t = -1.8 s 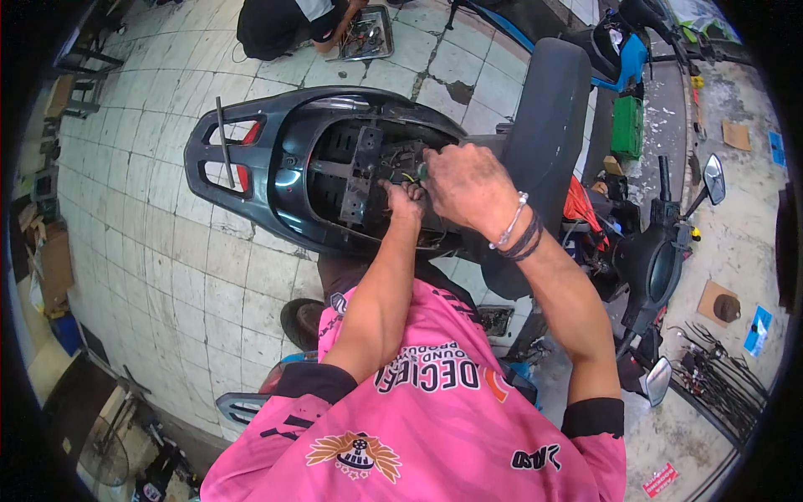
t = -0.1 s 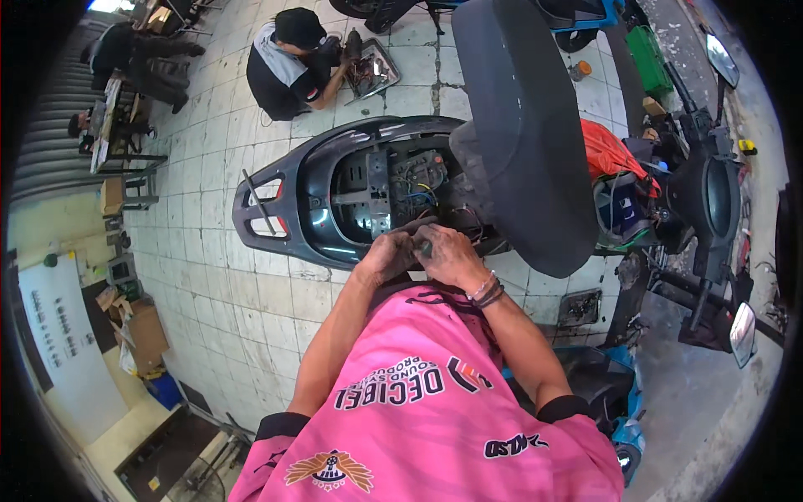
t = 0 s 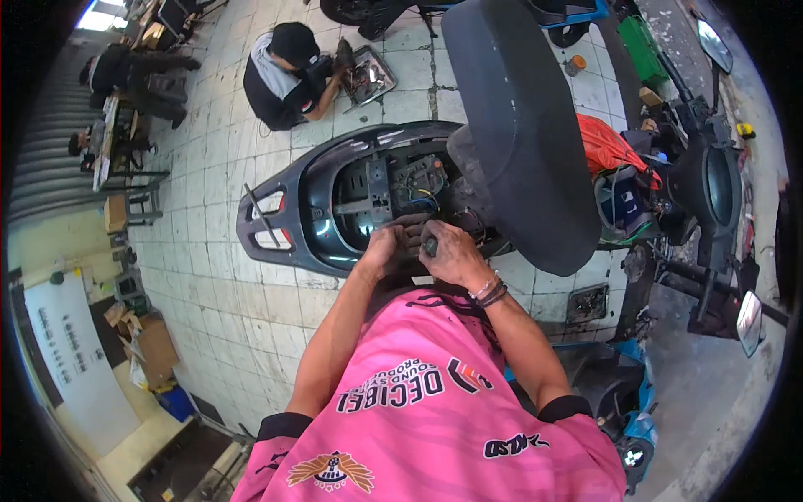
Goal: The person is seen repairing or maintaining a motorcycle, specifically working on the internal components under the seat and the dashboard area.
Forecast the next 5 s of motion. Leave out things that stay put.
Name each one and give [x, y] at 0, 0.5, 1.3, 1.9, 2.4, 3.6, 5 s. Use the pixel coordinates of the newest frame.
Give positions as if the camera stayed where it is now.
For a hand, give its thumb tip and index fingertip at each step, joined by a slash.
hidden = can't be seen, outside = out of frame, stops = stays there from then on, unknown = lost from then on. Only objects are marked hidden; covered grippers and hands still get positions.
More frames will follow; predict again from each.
long screwdriver with green and black handle: [429, 246] [440, 249] [430, 329] hidden hidden [430, 227] [443, 220]
left hand: [406, 228]/[425, 214] [414, 186]/[408, 176] [441, 164]/[440, 148] [443, 165]/[452, 158] [451, 174]/[461, 166] [414, 179]/[427, 170] [426, 176]/[443, 167]
right hand: [423, 245]/[426, 231] [431, 255]/[446, 242] [417, 343]/[431, 342] [407, 284]/[422, 285] [417, 206]/[431, 203] [429, 187]/[435, 186] [440, 192]/[453, 184]

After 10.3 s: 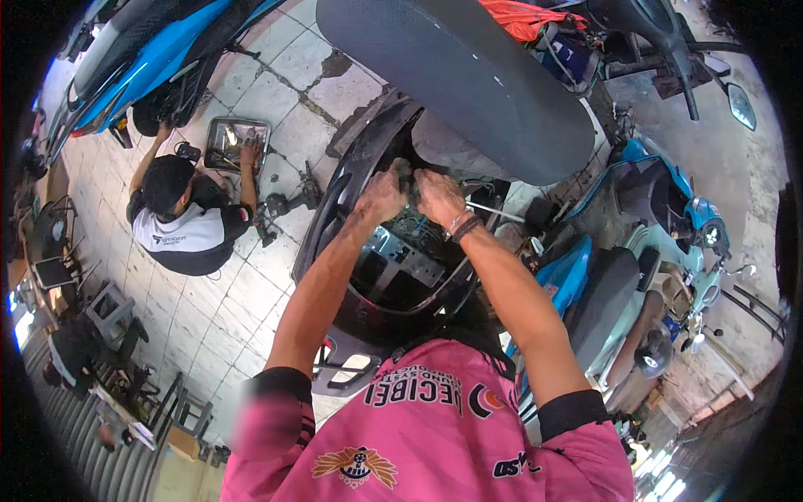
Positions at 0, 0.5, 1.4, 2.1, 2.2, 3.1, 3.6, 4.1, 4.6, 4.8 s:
long screwdriver with green and black handle: [454, 201] [457, 200] [430, 205] [446, 289] [448, 291] [443, 213] [483, 227] [535, 256] [485, 170] hidden
left hand: [405, 184]/[401, 162] [405, 182]/[401, 160] [406, 176]/[400, 161] [388, 246]/[396, 230] [389, 246]/[396, 232] [390, 201]/[387, 184] [381, 228]/[377, 214] [306, 183]/[288, 164] [259, 184]/[253, 183] [247, 197]/[236, 192]
right hand: [420, 195]/[415, 169] [420, 190]/[417, 173] [417, 205]/[426, 193] [407, 269]/[411, 249] [411, 269]/[415, 249] [429, 215]/[431, 206] [467, 223]/[473, 215] [516, 229]/[528, 208] [482, 166]/[490, 164] [481, 165]/[488, 162]

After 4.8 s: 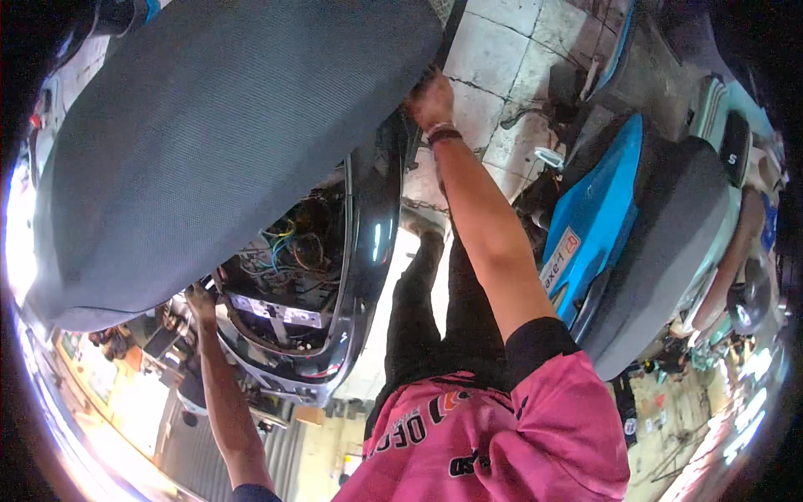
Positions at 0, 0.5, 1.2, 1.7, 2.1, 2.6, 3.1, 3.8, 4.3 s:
long screwdriver with green and black handle: hidden hidden hidden [271, 231] [279, 225] [280, 228] [280, 221] [302, 236] [300, 232]
left hand: [198, 273]/[197, 266] [202, 276]/[208, 269] [196, 255]/[205, 253] [196, 254]/[217, 259] [198, 251]/[214, 250] [199, 250]/[214, 248] [198, 250]/[216, 250] [200, 251]/[218, 252] [179, 274]/[182, 268]
right hand: [401, 83]/[414, 70] [414, 89]/[415, 80] [356, 215]/[354, 202] [266, 241]/[266, 227] [273, 234]/[274, 223] [274, 233]/[272, 222] [273, 230]/[275, 220] [292, 243]/[276, 229] [284, 237]/[273, 224]

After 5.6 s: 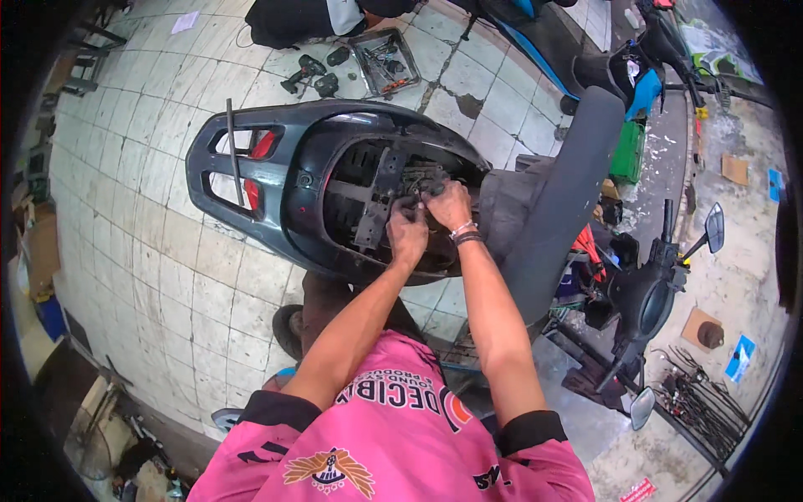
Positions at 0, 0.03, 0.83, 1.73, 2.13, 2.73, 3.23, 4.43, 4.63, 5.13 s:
long screwdriver with green and black handle: [437, 191] [437, 191] [435, 186] [431, 194] [427, 199] [428, 195] [471, 191] [488, 231] [485, 228] [481, 206]
left hand: [422, 200]/[417, 202] [421, 199]/[417, 200] [423, 203]/[420, 205] [423, 205]/[420, 207] [423, 207]/[420, 203] [425, 207]/[419, 204] [420, 202]/[416, 202] [422, 190]/[427, 186] [420, 188]/[427, 186] [418, 199]/[426, 205]
right hand: [424, 191]/[443, 180] [424, 191]/[443, 181] [421, 188]/[437, 184] [423, 189]/[432, 187] [419, 190]/[426, 188] [417, 190]/[428, 183] [465, 175]/[472, 168] [514, 220]/[512, 224] [503, 210]/[507, 215] [490, 195]/[507, 181]

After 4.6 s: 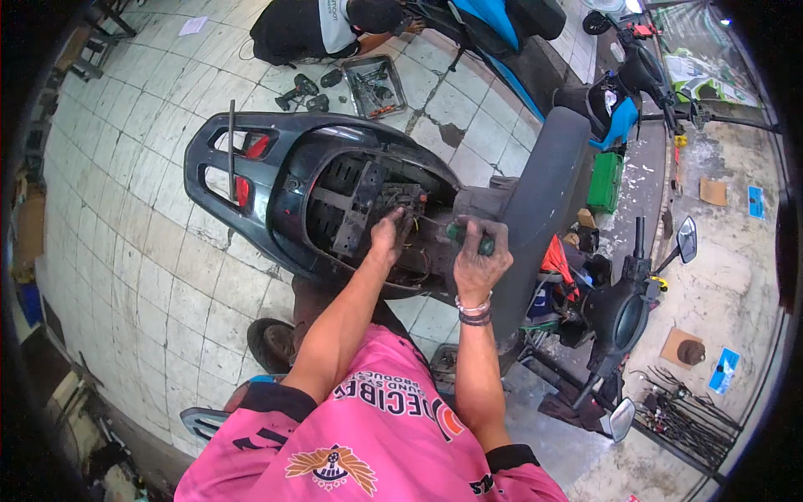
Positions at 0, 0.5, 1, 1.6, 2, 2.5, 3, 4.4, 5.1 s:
long screwdriver with green and black handle: [455, 232] [451, 211] [462, 203] [456, 210] [456, 212] [458, 209] [464, 207] [452, 231] [439, 207]
left hand: [398, 205]/[405, 203] [396, 215]/[403, 222] [401, 208]/[409, 172] [383, 212]/[393, 181] [383, 207]/[392, 181] [391, 208]/[396, 169] [391, 203]/[401, 169] [390, 209]/[402, 176] [391, 208]/[402, 179]
right hand: [471, 216]/[476, 222] [459, 201]/[475, 189] [475, 202]/[490, 170] [464, 201]/[483, 186] [455, 207]/[466, 197] [465, 201]/[482, 176] [459, 201]/[478, 190] [467, 226]/[496, 214] [438, 198]/[473, 189]

